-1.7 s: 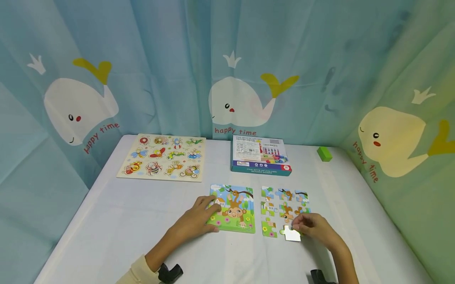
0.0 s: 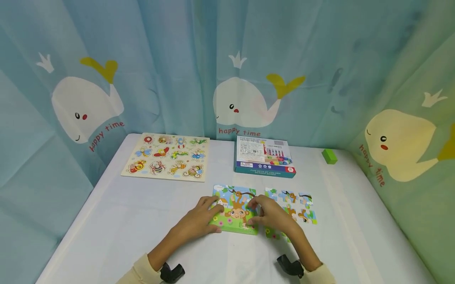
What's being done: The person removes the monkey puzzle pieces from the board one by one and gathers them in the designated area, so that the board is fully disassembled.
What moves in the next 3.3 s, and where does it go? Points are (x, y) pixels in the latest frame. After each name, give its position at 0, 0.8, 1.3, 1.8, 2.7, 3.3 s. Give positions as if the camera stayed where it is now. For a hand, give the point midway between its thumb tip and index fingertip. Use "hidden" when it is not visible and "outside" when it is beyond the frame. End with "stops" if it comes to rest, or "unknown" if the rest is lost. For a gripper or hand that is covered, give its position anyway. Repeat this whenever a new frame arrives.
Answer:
green corner jigsaw piece with monkey hand: (249, 224) (248, 224) (246, 224) (246, 222) (279, 220) (313, 236)
right hand: (257, 216) (254, 221) (253, 216) (256, 211) (288, 210) (320, 224)

